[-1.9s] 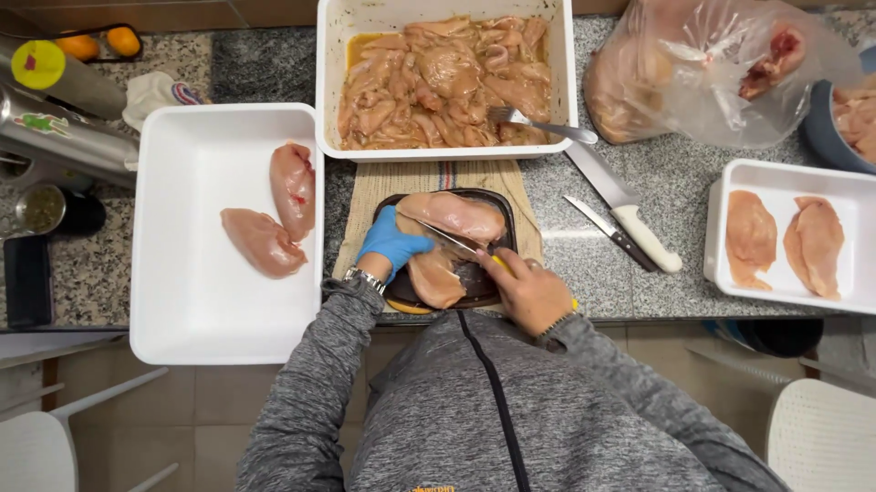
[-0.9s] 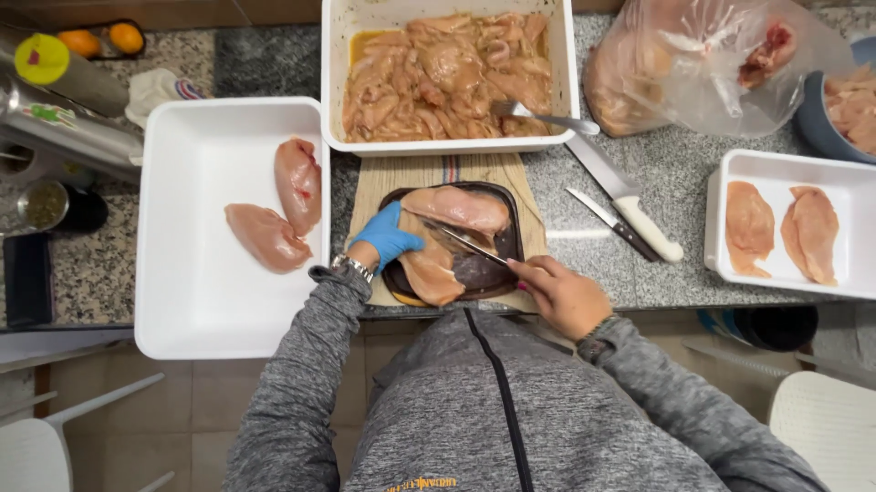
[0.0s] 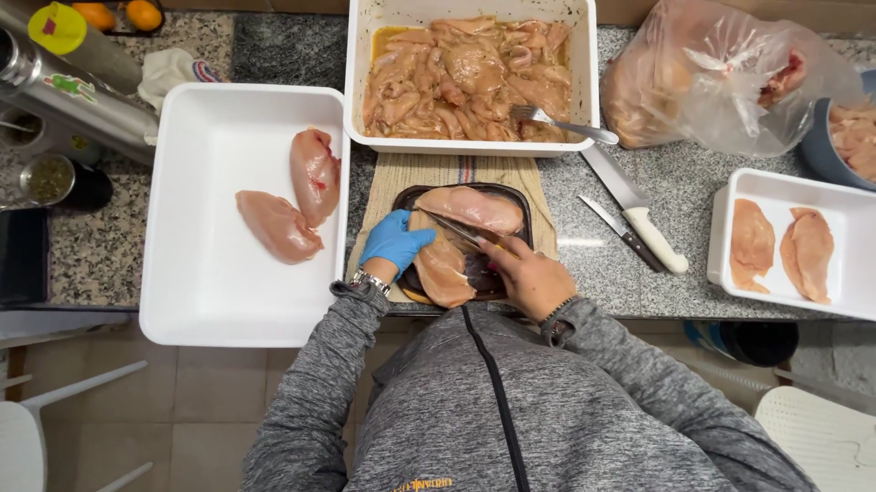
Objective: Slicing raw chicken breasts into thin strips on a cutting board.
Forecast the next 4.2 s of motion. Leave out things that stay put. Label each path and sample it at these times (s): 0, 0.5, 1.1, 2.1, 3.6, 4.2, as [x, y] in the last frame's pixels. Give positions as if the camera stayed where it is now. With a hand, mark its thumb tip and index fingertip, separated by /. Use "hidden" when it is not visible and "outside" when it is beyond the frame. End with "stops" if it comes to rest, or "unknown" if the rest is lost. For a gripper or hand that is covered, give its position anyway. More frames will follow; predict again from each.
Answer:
yellow-handled knife: [479, 242] [465, 240] [460, 240] [463, 240] [547, 272] [581, 289]
boneless chicken breast fillet: [439, 267] [444, 267] [445, 263] [446, 262] [278, 160] [290, 181]
boneless chicken breast fillet: [472, 209] [472, 209] [472, 209] [472, 209] [472, 209] [470, 234]
chicken breastbone: [481, 237] [481, 237] [481, 237] [481, 237] [481, 237] [480, 207]
left hand: [432, 234]/[419, 229] [431, 239]/[416, 233] [424, 240]/[409, 237] [425, 242]/[407, 240] [335, 192]/[330, 185] [470, 224]/[450, 189]
right hand: [495, 270]/[481, 240] [479, 260]/[465, 236] [486, 264]/[466, 240] [484, 271]/[464, 246] [577, 310]/[566, 280] [578, 321]/[583, 299]

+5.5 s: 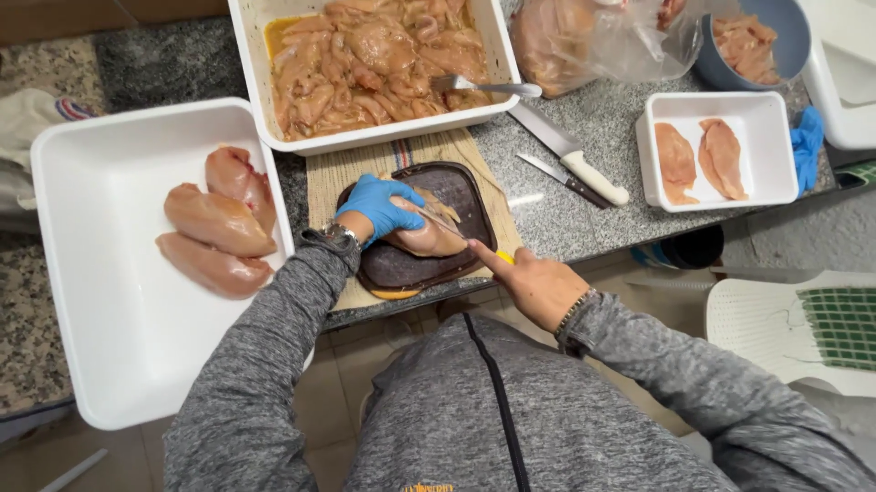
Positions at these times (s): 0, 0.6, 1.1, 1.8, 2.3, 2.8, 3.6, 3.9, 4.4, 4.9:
yellow-handled knife: [472, 242] [484, 260] [541, 262] [463, 279] [445, 263] [454, 277] [564, 278] [537, 238] [480, 192] [457, 188]
boneless chicken breast fillet: [426, 234] [428, 244] [408, 226] [430, 232] [421, 233] [428, 239] [422, 219] [426, 208] [425, 215] [405, 212]
chicken breastbone: [438, 210] [438, 217] [385, 210] [412, 252] [406, 257] [410, 259] [401, 199] [393, 201] [403, 185] [399, 181]
left hand: [420, 226]/[417, 207] [420, 235]/[421, 210] [390, 237]/[357, 222] [450, 267]/[413, 212] [448, 262]/[400, 201] [440, 279]/[408, 205] [391, 231]/[386, 229] [451, 225]/[420, 200] [432, 232]/[422, 212] [435, 230]/[429, 208]
right hand: [508, 282]/[472, 241] [524, 289]/[486, 254] [554, 286]/[534, 237] [475, 299]/[460, 261] [472, 285]/[455, 256] [485, 319]/[464, 274] [565, 308]/[580, 282] [542, 264]/[549, 236] [512, 208]/[480, 187] [498, 199]/[451, 186]

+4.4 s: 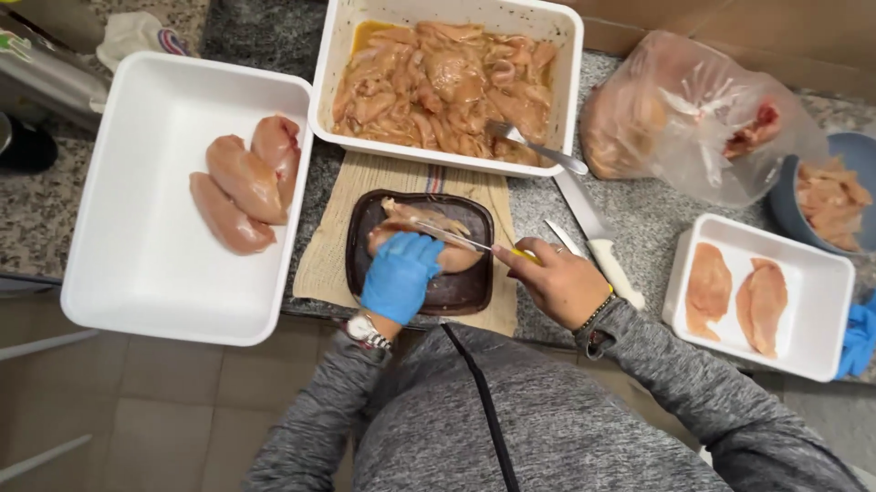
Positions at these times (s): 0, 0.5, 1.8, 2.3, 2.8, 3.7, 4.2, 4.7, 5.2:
yellow-handled knife: [493, 250] [475, 236] [541, 235] [496, 233] [466, 235] [518, 264] [493, 268] [446, 254] [559, 319]
boneless chicken breast fillet: [435, 251] [422, 253] [429, 257] [422, 259] [423, 261] [421, 272] [424, 274] [414, 275] [427, 271]
chicken breastbone: [424, 217] [423, 217] [433, 218] [423, 218] [425, 220] [432, 228] [441, 228] [448, 224] [441, 226]
left hand: [440, 266]/[437, 245] [443, 266]/[443, 244] [449, 270]/[444, 249] [439, 273]/[445, 256] [441, 273]/[444, 254] [399, 245]/[401, 229] [409, 259]/[417, 221] [410, 259]/[423, 219] [416, 250]/[370, 224]
right hand: [519, 276]/[494, 247] [512, 261]/[469, 234] [565, 238]/[537, 230] [536, 252]/[494, 230] [502, 247]/[464, 231] [556, 283]/[513, 260] [526, 293]/[488, 263] [459, 275]/[435, 245] [581, 352]/[555, 318]

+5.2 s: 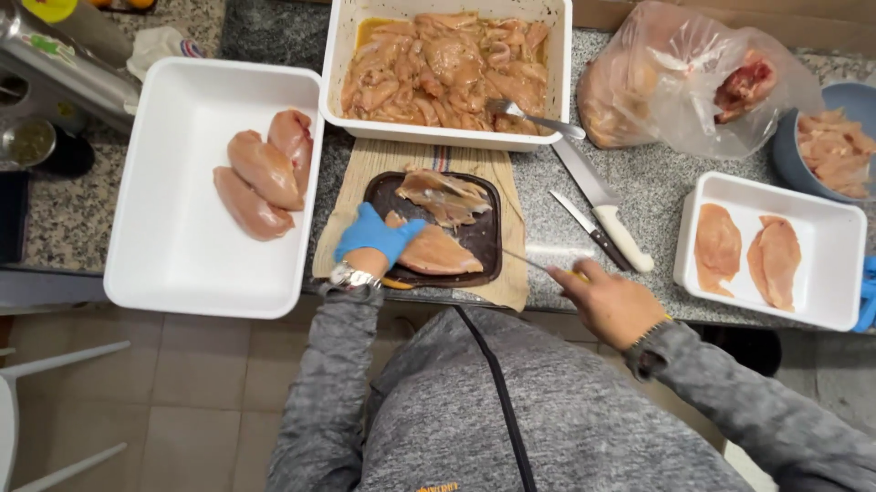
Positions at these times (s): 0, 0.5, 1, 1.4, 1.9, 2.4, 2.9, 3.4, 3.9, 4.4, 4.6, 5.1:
yellow-handled knife: [553, 271] [488, 249] [460, 270] [445, 245] [429, 265] [551, 305] [523, 296] [471, 260] [466, 237] [473, 250] [491, 250] [701, 337]
boneless chicken breast fillet: [431, 249] [234, 194] [214, 212] stops
chicken breastbone: [443, 197] [443, 197] [443, 202] [445, 202] [444, 211] [442, 217] [439, 224] [441, 224] [440, 219] [426, 230] [430, 215] [430, 215]
small chicken scrap: hidden hidden hidden hidden hidden hidden hidden hidden hidden [436, 192] [475, 147] [810, 170]
left hand: [418, 220]/[375, 201] [277, 208]/[225, 155] [416, 208]/[411, 192] [424, 227]/[415, 217] [418, 226]/[411, 215] [422, 233]/[441, 227] [445, 210]/[440, 194] [448, 209]/[439, 204] [456, 210]/[441, 205] [435, 192]/[422, 190] [474, 155]/[457, 151] [807, 165]/[812, 153]
right hand: [576, 300]/[549, 269] [521, 259]/[510, 229] [494, 292]/[488, 258] [481, 261]/[460, 225] [444, 258]/[436, 241] [562, 306]/[548, 275] [517, 310]/[517, 269] [492, 279]/[488, 244] [496, 252]/[477, 215] [480, 259]/[476, 225] [488, 254]/[482, 228] [594, 348]/[602, 310]

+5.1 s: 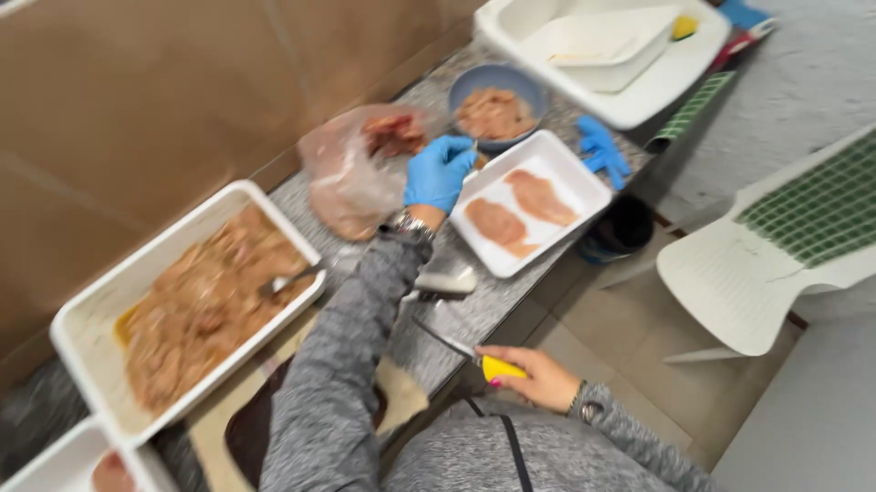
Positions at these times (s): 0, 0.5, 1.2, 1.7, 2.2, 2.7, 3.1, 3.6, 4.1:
yellow-handled knife: [479, 359] [469, 315] [465, 308] stops
chicken breastbone: [307, 417] [307, 417] [364, 375] [845, 288] outside outside hidden hidden hidden
clear plastic bag of chicken: [367, 164] [367, 164] [367, 164] [367, 164] [367, 164] [367, 164] [367, 164] [367, 164] [354, 116]
left hand: [471, 158]/[468, 148] [399, 277]/[388, 272] [353, 395]/[341, 390] [816, 286]/[818, 284] outside outside outside [735, 252]/[722, 246] [393, 124]/[392, 121]
right hand: [498, 384]/[476, 351] [489, 332]/[490, 315] [476, 366]/[480, 336] [871, 412]/outside outside outside outside [815, 345]/[811, 357] [607, 283]/[610, 294]

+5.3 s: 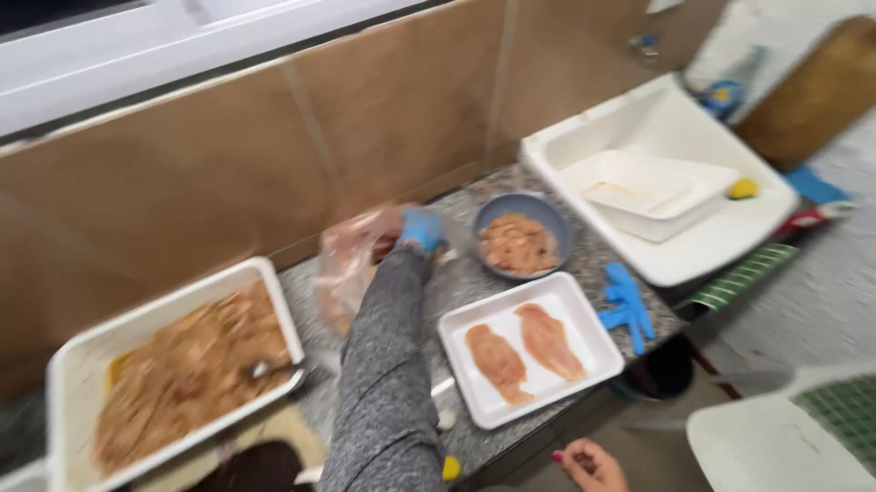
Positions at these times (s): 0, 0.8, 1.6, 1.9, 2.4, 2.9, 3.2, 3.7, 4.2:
yellow-handled knife: [446, 469] [318, 461] [344, 451] [339, 447] [325, 444] [269, 445] [229, 461] [211, 478] outside
clear plastic bag of chicken: [372, 260] [324, 263] stops
whole bone-in chicken breast: hidden outside outside [190, 485] outside outside outside outside outside
left hand: [437, 231]/[435, 231] outside outside/[217, 462] outside/[204, 483] [226, 474]/[201, 464] [179, 489]/[172, 491] outside [192, 478]/[176, 481] [164, 471]/[158, 469]
right hand: [559, 455]/[565, 454] [356, 487]/[360, 470] [351, 465]/[355, 439] [343, 466]/[352, 445] [316, 472]/[335, 456] [267, 461]/[285, 445] [222, 476]/[245, 457] [203, 488]/[238, 488] outside

